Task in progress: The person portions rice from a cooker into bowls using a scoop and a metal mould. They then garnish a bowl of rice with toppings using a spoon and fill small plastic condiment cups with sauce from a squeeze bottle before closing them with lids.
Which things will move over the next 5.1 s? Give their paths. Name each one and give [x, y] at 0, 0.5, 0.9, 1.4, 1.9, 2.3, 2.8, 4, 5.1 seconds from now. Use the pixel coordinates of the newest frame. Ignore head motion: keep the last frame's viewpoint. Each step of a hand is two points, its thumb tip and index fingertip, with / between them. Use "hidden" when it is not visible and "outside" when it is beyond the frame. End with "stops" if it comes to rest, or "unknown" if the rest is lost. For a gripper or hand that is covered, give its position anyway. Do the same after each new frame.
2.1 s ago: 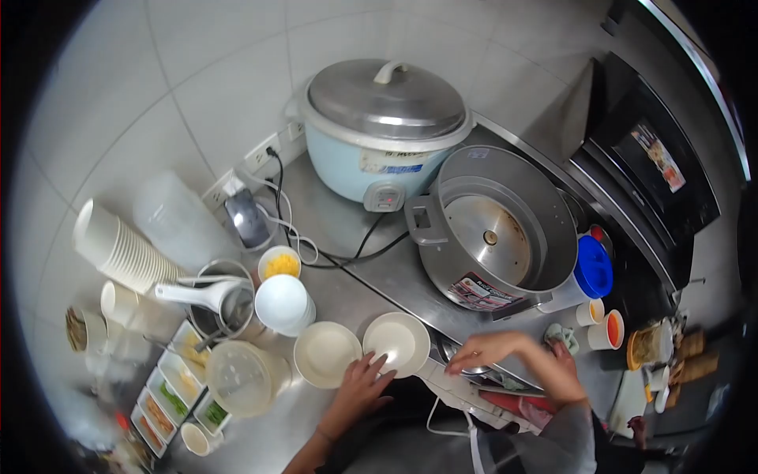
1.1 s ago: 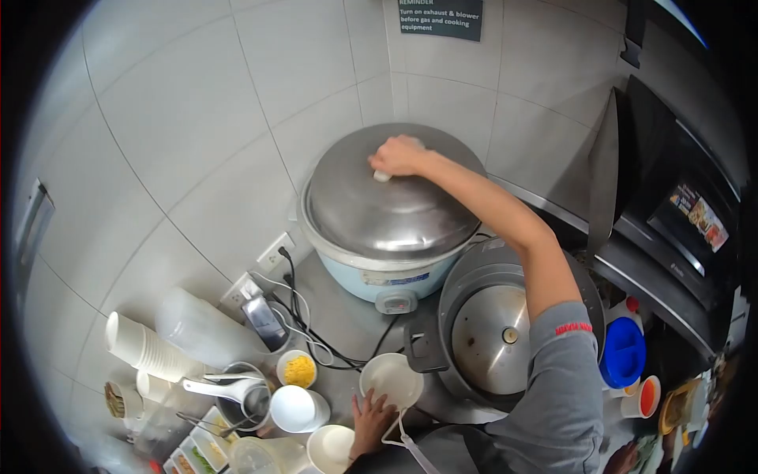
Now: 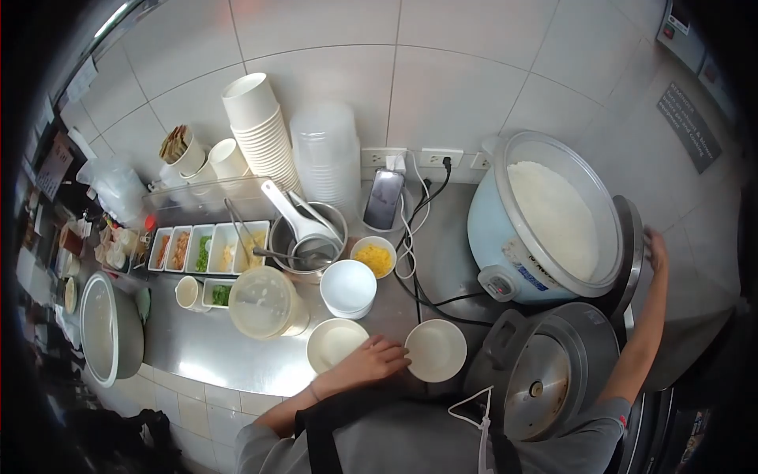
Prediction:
white slotted rice paddle: [296, 217] [296, 217] [303, 204] [304, 201] [341, 214] [504, 126] [597, 171] [574, 163] [542, 151]
left hand: [397, 372]/[407, 360] [263, 252]/[256, 249] [258, 247]/[253, 251] [270, 253]/[266, 253] [265, 251]/[260, 246] [353, 259]/[358, 234] [529, 270]/[494, 209] unknown
right hand: [650, 228]/[645, 229] [354, 205]/[346, 199] [296, 226]/[293, 220] [300, 221]/[302, 216] [342, 214]/[344, 210] [522, 149]/[524, 150] [598, 171]/[601, 171] [580, 161]/[580, 164] [541, 150]/[543, 151]

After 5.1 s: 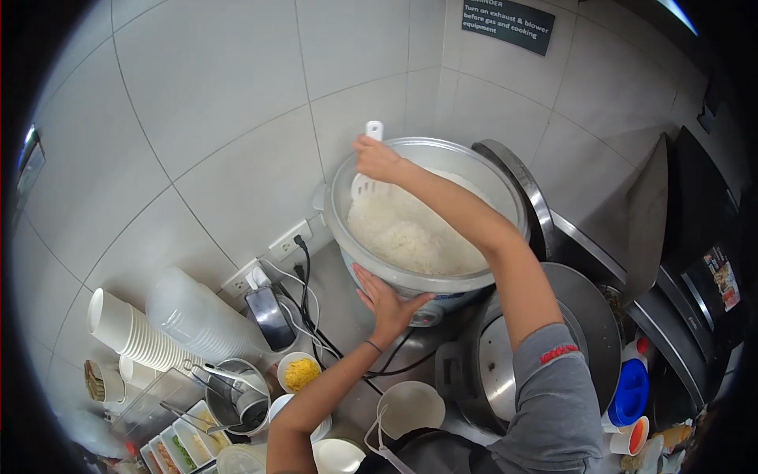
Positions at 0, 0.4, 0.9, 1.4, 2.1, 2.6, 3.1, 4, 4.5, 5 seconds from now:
white slotted rice paddle: [371, 166] [398, 192] [454, 152] [464, 174] [480, 185] [444, 132] [437, 170] [354, 181] [430, 199] [452, 230]
left hand: [433, 297]/[358, 268] [416, 296]/[354, 267] [416, 297]/[375, 284] [414, 301]/[375, 282] [411, 302]/[377, 275] [410, 310]/[378, 279] [390, 319]/[366, 291] [384, 302]/[367, 269] [368, 333]/[368, 302] [279, 468]/[278, 434]
right hand: [368, 169]/[371, 167] [398, 192]/[404, 186] [448, 153]/[452, 154] [457, 165]/[460, 163] [476, 183]/[478, 181] [443, 133]/[447, 133] [435, 172]/[440, 174] [354, 184]/[357, 182] [434, 195]/[437, 195] [454, 226]/[457, 224]

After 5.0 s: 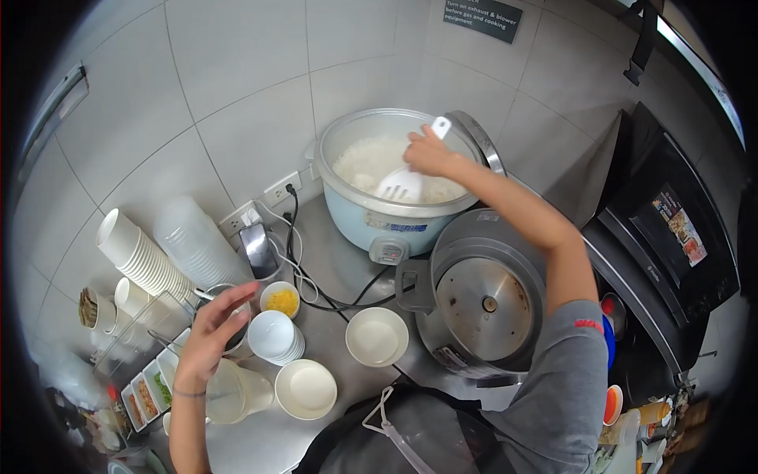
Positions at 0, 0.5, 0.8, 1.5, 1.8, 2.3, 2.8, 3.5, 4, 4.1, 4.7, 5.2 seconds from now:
white slotted rice paddle: [412, 167] [432, 120] [438, 152] [188, 293] [188, 308] [199, 311] stops
white solid rice scoop: [219, 299] [219, 299] [219, 299] [219, 299] [218, 294] [216, 287] [228, 294] [251, 307] [255, 302] [262, 307] [235, 137] [402, 129]
round metal rice mould: [233, 329] [233, 329] [233, 329] [233, 329] [233, 329] [237, 331] [218, 320] [206, 314] [203, 312] [203, 312] [207, 315] [210, 316]
left hand: [248, 317]/[254, 289] [140, 426]/[132, 389] [156, 386]/[148, 369] [205, 348]/[205, 351] [221, 339]/[219, 333] [225, 331]/[221, 311] [204, 314]/[203, 308] [196, 324]/[192, 307] [193, 330]/[183, 311] [194, 331]/[184, 311] [195, 332]/[187, 311] [197, 331]/[191, 310]
right hand: [414, 165]/[417, 164] [445, 117]/[450, 114] [445, 141]/[449, 135] [186, 305]/[182, 305] [178, 311]/[180, 311] [223, 299]/[225, 296] [223, 289]/[226, 287] [254, 305]/[253, 305] [274, 308]/[266, 300] [277, 309]/[268, 302] [239, 150]/[235, 157] [405, 129]/[405, 126]

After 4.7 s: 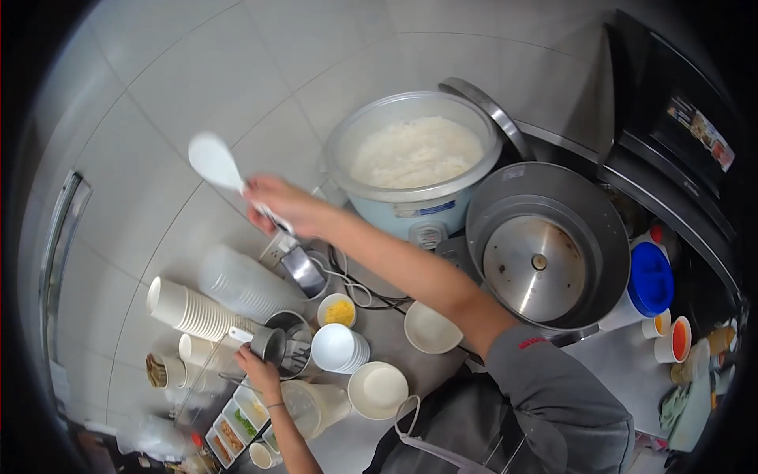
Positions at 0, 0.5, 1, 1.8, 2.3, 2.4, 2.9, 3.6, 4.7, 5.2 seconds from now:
white solid rice scoop: [237, 182] [399, 114] [396, 130] [384, 148] [397, 152] [397, 134] [419, 129] [401, 162] [391, 120] [427, 140]
round metal rice mould: [269, 345] [270, 342] [269, 337] [270, 343] [272, 342] [269, 342] [272, 339] [357, 216] [373, 135] [365, 156]
left hand: [261, 364]/[248, 346] [263, 362]/[251, 345] [265, 357]/[253, 344] [262, 361]/[252, 343] [263, 359]/[255, 339] [257, 356]/[251, 337] [259, 348]/[252, 334] [357, 227]/[358, 218] [352, 129]/[365, 128] [339, 141]/[357, 142]
right hand: [244, 193]/[243, 199] [403, 113]/[403, 111] [403, 131]/[404, 133] [392, 149]/[392, 149] [413, 145]/[399, 150] [412, 127]/[399, 130] [433, 124]/[420, 125] [407, 163]/[402, 160] [411, 129]/[405, 119] [435, 137]/[433, 135]

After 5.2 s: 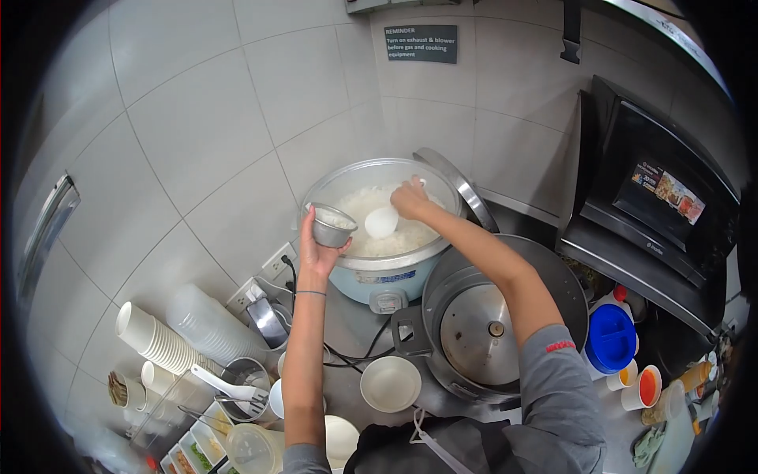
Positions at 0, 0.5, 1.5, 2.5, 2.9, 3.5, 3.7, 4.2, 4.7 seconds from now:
white solid rice scoop: [393, 211] [401, 232] [362, 211] [354, 210] [351, 220] [339, 254] [328, 273] [339, 287] [336, 288]
round metal rice mould: [332, 225] [325, 229] [336, 223] [328, 228] [321, 221] [306, 250] [306, 274] [346, 359] [393, 382]
left hand: [309, 208]/[327, 209] [304, 211]/[321, 211] [311, 213]/[333, 206] [297, 214]/[328, 212] [297, 219]/[302, 209] [279, 249]/[283, 237] [278, 272]/[295, 257] [315, 370]/[334, 346] [409, 392]/[391, 384]
right hand: [402, 207]/[401, 205] [403, 237]/[405, 235] [376, 221]/[361, 212] [367, 217]/[349, 206] [357, 232]/[346, 213] [336, 248]/[323, 250] [329, 278]/[314, 272] [347, 290]/[327, 286] [343, 293]/[325, 284]

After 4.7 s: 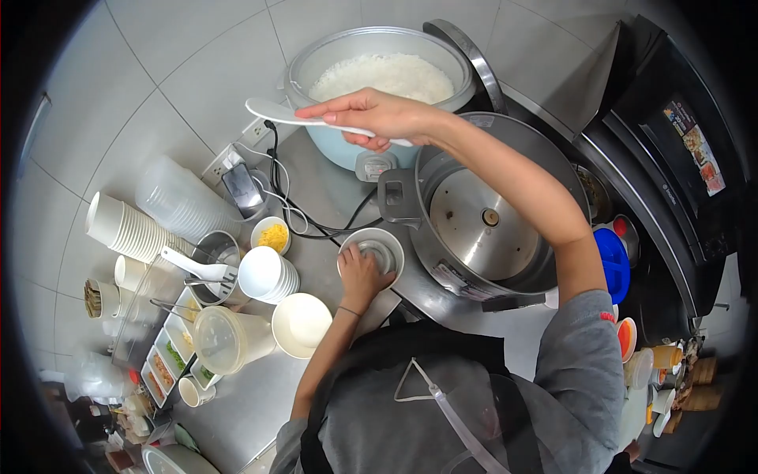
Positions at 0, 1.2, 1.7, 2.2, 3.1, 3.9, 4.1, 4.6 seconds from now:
white solid rice scoop: [316, 121] [310, 251] [226, 194] [397, 58] [404, 71] [426, 83] [429, 89] [405, 73]
round metal rice mould: [373, 258] [225, 331] [287, 241] [253, 146] [324, 71] [339, 61] [328, 62] [321, 69]
metal mould base disc: [373, 257] [332, 253] [272, 244] [259, 152] hidden hidden hidden hidden
left hand: [389, 272]/[370, 261] [205, 359]/[209, 331] [253, 262]/[270, 234] [213, 167]/[243, 135] [301, 56]/[308, 61] [304, 48]/[334, 48] [290, 51]/[320, 49] [294, 54]/[313, 55]
right hand: [325, 124]/[304, 118] [334, 265]/[324, 251] [271, 232]/[258, 208] [405, 59]/[406, 59] [408, 69]/[410, 74] [430, 80]/[431, 82] [432, 92]/[432, 92] [412, 74]/[417, 80]

